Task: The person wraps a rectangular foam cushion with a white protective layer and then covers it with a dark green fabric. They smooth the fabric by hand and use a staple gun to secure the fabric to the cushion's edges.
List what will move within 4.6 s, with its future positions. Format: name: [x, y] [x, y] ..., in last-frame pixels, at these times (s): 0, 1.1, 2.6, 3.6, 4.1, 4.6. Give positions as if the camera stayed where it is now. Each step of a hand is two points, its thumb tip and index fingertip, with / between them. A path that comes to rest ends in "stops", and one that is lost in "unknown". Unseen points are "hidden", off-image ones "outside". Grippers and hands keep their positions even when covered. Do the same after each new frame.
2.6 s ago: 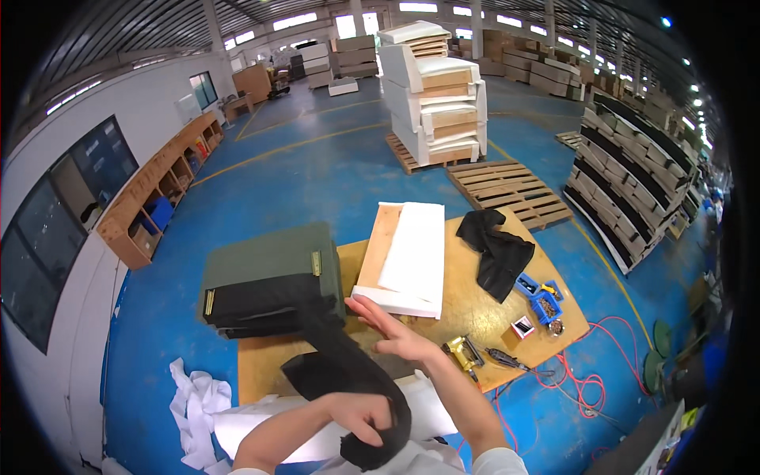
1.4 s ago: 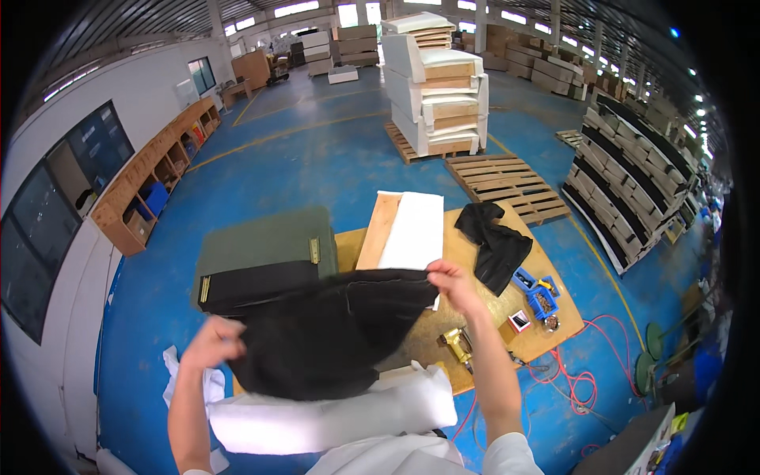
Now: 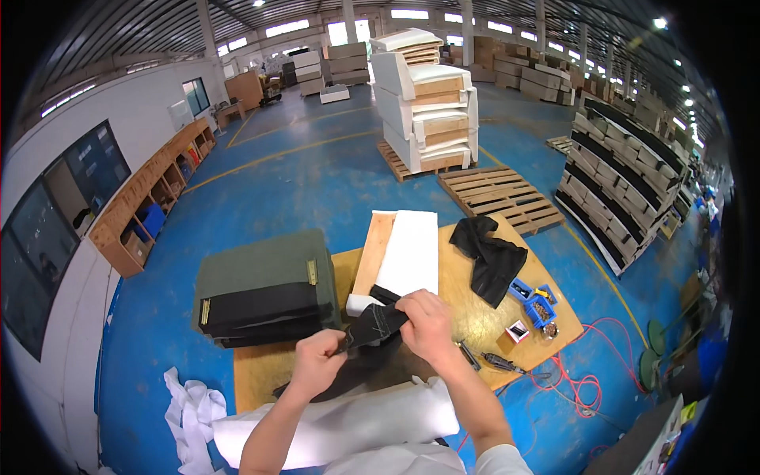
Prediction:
dark green and black fabric cover: [362, 350] [422, 358] [309, 336] [348, 354] [219, 353] [344, 417]
left hand: [342, 349]/[328, 351] [406, 441]/[418, 418] [232, 284]/[239, 275] [307, 344]/[305, 302] [128, 322]/[126, 312] [371, 351]/[371, 350]
right hand: [407, 315]/[402, 306] [394, 347]/[393, 342] [391, 373]/[390, 370] [370, 262]/[357, 276] [240, 401]/[251, 404] [429, 433]/[413, 425]

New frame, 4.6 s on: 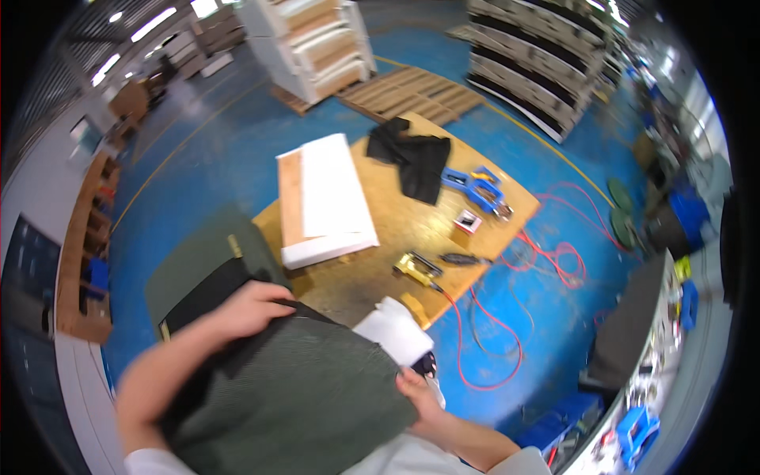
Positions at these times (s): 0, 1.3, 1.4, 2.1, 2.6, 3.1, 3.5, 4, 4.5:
dark green and black fabric cover: [291, 398] [350, 387] [350, 389] [337, 405] [306, 422] [249, 425] [186, 457] [205, 439] [224, 422]
white-wrapped foam cushion: [389, 335] [389, 335] [389, 335] [318, 357] [242, 423] [223, 455] stops
left hand: [280, 315]/[282, 313] [389, 323]/[381, 324] [388, 323]/[381, 324] [326, 365]/[323, 345] outside/[263, 471] [189, 428]/[178, 417] [197, 454]/[185, 453] [199, 449]/[197, 451] [219, 457]/[218, 451]
right hand: [392, 377]/[374, 371] [410, 352]/[410, 355] [406, 356]/[407, 358] [403, 338]/[404, 322] [407, 304]/[406, 289] [274, 352]/[269, 330] unknown

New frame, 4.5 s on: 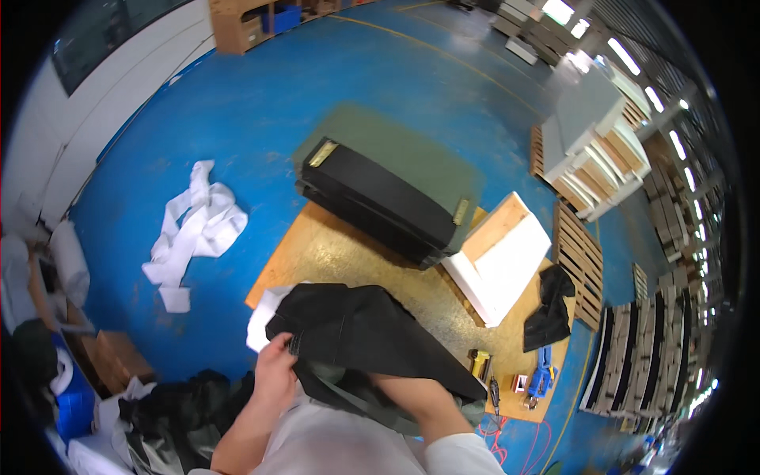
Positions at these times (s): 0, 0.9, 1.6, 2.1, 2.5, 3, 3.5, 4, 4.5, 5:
dark green and black fabric cover: [368, 347] [358, 374] [341, 367] [324, 347] [321, 332] [350, 341] [331, 351] [367, 354] [372, 360] [428, 392]
white-wrapped foam cushion: [271, 315] [271, 315] [270, 322] [269, 305] [276, 294] [292, 296] [286, 291] [458, 377] [413, 361] [471, 379]
left hand: [303, 351]/[308, 346] [285, 328]/[281, 327] [284, 354]/[276, 346] [280, 336]/[275, 333] [276, 317]/[286, 321] [296, 328]/[301, 334] [280, 321]/[277, 308] [275, 281]/[281, 267] [275, 251]/[272, 247] [457, 385]/[461, 377]

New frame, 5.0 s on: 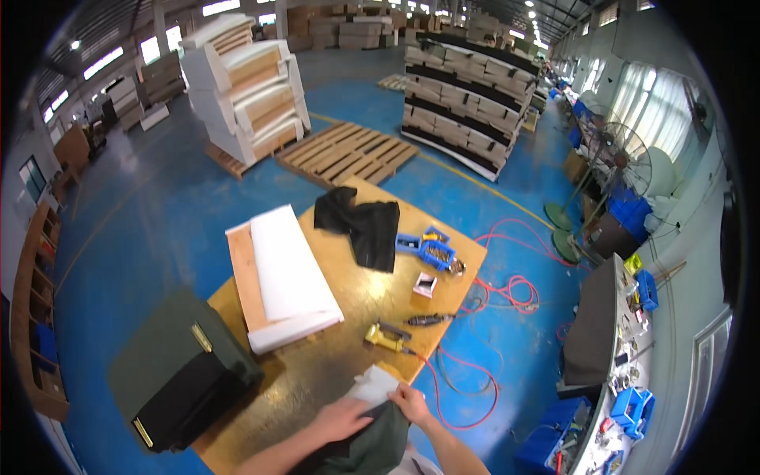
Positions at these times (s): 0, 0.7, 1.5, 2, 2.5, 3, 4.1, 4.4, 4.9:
dark green and black fabric cover: [362, 449] [366, 433] [368, 431] [350, 450] [340, 451] [331, 453] [343, 442] [347, 432] [353, 441]
white-wrapped foam cushion: [373, 389] [388, 393] [383, 389] [383, 382] [375, 386] [370, 391] [366, 388] [374, 375] [368, 394]
left hand: [364, 422]/[361, 410] [376, 401]/[378, 394] [384, 394]/[382, 391] [382, 392]/[381, 391] [372, 393]/[366, 391] [363, 389]/[348, 401] [361, 379]/[351, 388] [366, 399]/[360, 389] [329, 471]/[331, 468]
right hand: [389, 394]/[401, 400] [390, 413]/[393, 413] [404, 402]/[402, 406] [404, 398]/[404, 402] [392, 401]/[392, 405] [385, 414]/[380, 418] [380, 414]/[373, 419] [386, 407]/[387, 413] [396, 417]/[392, 416]

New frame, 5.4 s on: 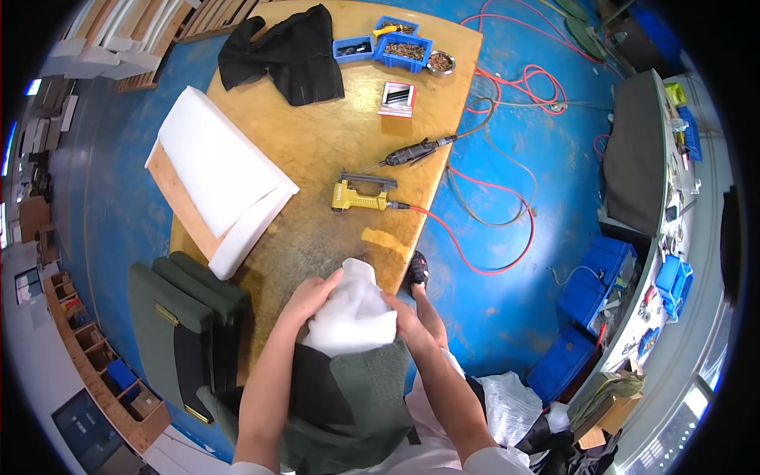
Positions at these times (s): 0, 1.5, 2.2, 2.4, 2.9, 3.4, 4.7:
dark green and black fabric cover: [338, 406] [312, 403] [287, 408] [287, 393] [312, 379] [297, 392] [328, 352]
white-wrapped foam cushion: [350, 318] [330, 300] [330, 300] [330, 300] [350, 284] [328, 283] [321, 453]
left hand: [339, 281]/[333, 295] [258, 339]/[257, 332] [296, 366]/[296, 350] [289, 341]/[283, 328] [326, 290]/[319, 294] [319, 291]/[310, 292] [305, 443]/[312, 431]
right hand: [384, 293]/[373, 297] [386, 346]/[377, 339] [343, 374]/[339, 355] [343, 345]/[345, 340] [369, 319]/[370, 324] [344, 327]/[333, 303] [372, 276]/[369, 247]

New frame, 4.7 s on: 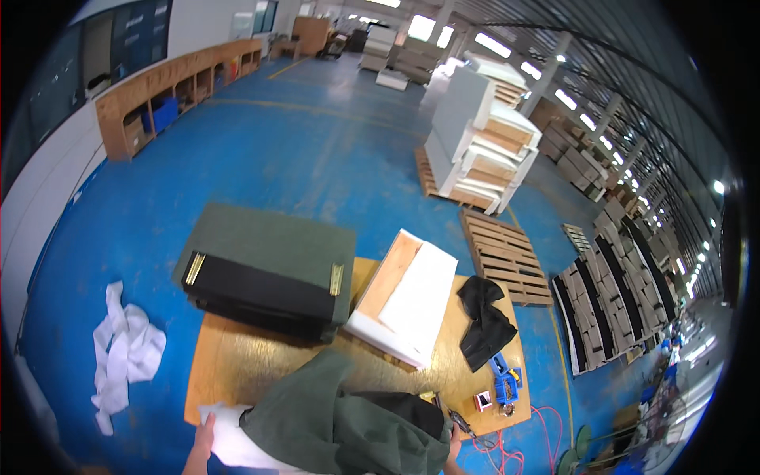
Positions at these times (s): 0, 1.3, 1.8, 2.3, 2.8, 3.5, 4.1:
dark green and black fabric cover: [344, 425] [327, 463] outside outside [272, 469] [257, 470] [267, 460]
white-wrapped foam cushion: [243, 445] [224, 465] outside outside outside outside [153, 461]
left hand: [210, 414]/[215, 417] outside outside [220, 460]/[212, 454] [222, 462]/[219, 457] [227, 461]/[221, 464] [217, 452]/[220, 455]
right hand: [449, 431]/[454, 423] [440, 457]/[444, 446] [313, 405]/[321, 378] outside/[209, 469] [226, 452]/[227, 449] [214, 440]/[206, 439] [208, 430]/[210, 427]

